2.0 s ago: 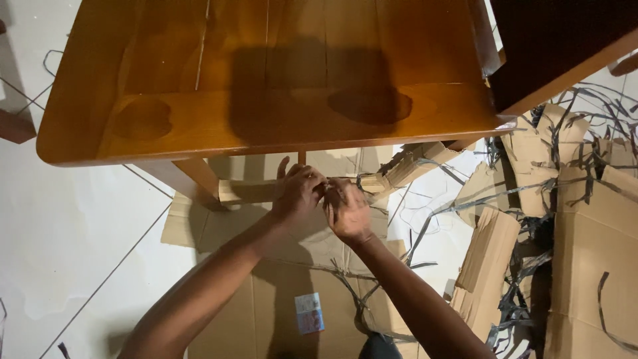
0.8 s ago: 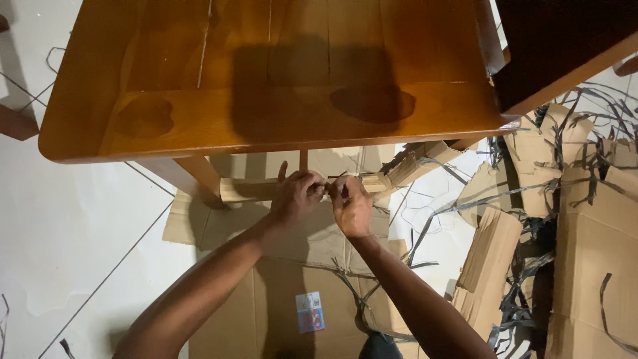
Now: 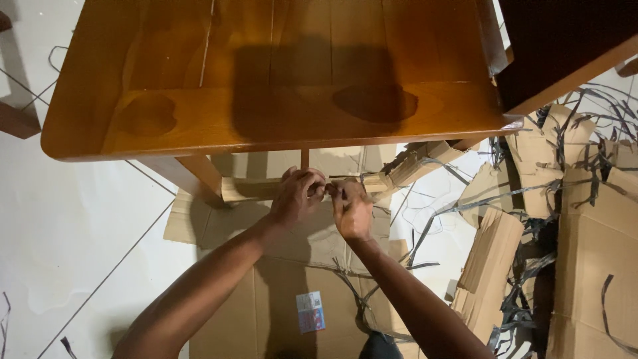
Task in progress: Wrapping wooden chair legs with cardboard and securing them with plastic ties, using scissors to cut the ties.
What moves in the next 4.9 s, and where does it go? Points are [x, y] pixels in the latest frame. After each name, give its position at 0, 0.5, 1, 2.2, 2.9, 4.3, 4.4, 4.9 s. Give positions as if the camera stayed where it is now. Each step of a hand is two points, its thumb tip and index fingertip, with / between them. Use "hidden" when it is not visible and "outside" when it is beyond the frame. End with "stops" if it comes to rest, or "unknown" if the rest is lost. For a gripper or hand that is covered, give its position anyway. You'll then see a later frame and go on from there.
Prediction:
right hand: [336, 186]/[330, 189] [328, 190]/[332, 196] [336, 194]/[339, 199] [333, 190]/[326, 189] [330, 193]/[325, 192] [333, 205]/[337, 211] stops

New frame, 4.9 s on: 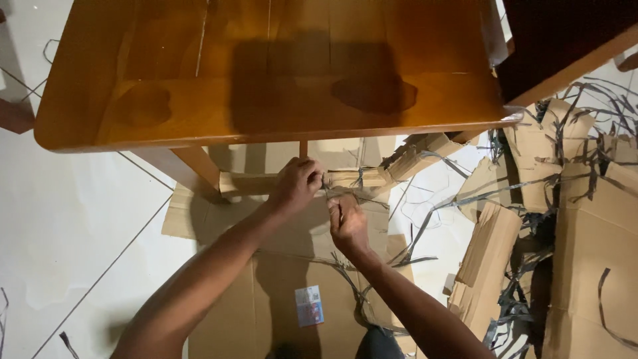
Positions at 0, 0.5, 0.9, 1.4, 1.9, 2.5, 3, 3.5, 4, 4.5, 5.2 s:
black plastic tie: [347, 276] [347, 276] [347, 276] [347, 276] [347, 276] [347, 276] [346, 271] [345, 271] [345, 272] [301, 216] [275, 180]
left hand: [317, 174]/[318, 174] [303, 185]/[307, 161] [274, 182]/[275, 176] [282, 194]/[273, 173] [280, 192]/[270, 182] [261, 187]/[271, 174] [264, 179]/[267, 174] [270, 169]/[267, 176] [274, 177]/[273, 172] [276, 170]/[278, 176] [277, 169]/[273, 173]
right hand: [333, 202]/[333, 208] [341, 232]/[343, 234] [352, 257]/[355, 255] [352, 261]/[353, 261] [352, 264]/[352, 260] [351, 270]/[352, 267] [348, 273]/[365, 277] [352, 290]/[353, 279] [350, 282]/[355, 279] [300, 215]/[300, 209] [274, 187]/[274, 184]

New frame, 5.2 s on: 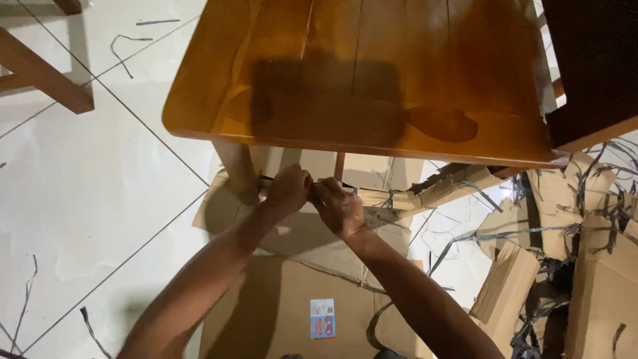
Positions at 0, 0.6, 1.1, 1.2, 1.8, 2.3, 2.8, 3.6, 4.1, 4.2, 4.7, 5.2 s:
wooden chair: [364, 75] [364, 75] [366, 81] [369, 81] [416, 76] stops
folded cardboard wrap: [337, 195] [336, 194] [338, 194] [338, 194] [383, 181] [384, 186] [384, 185] [381, 185] [384, 184] stops
black plastic tie: [311, 189] [307, 193] [307, 198] [308, 197] [362, 195] [373, 246] [358, 208] [353, 208] [350, 211] [348, 210] [360, 194] [359, 205]
left hand: [310, 180]/[305, 183] [306, 194]/[308, 170] [301, 197]/[296, 194] [302, 195]/[296, 193] [349, 197]/[343, 190] [350, 196]/[347, 190] [348, 193]/[348, 186] [349, 180]/[345, 185] [348, 181]/[344, 186] [346, 185]/[342, 188] [352, 183]/[351, 191] [359, 194]/[360, 191]
right hand: [312, 196]/[312, 193] [313, 197]/[315, 192] [314, 196]/[313, 190] [316, 194]/[314, 188] [367, 194]/[369, 187] [367, 258]/[374, 251] [357, 209]/[354, 206] [345, 212]/[346, 212] [350, 220]/[346, 220] [350, 218]/[349, 219] [358, 193]/[357, 197] [352, 218]/[348, 221]

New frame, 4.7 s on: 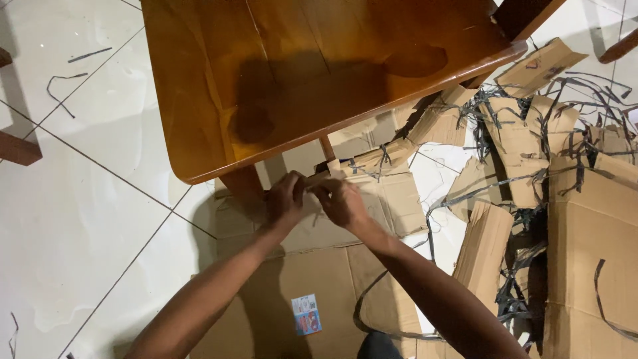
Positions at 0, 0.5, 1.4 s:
left hand: [303, 179]/[305, 187] [313, 189]/[314, 186] [321, 191]/[318, 193]
right hand: [310, 189]/[310, 193] [311, 215]/[308, 217] [319, 201]/[324, 202]

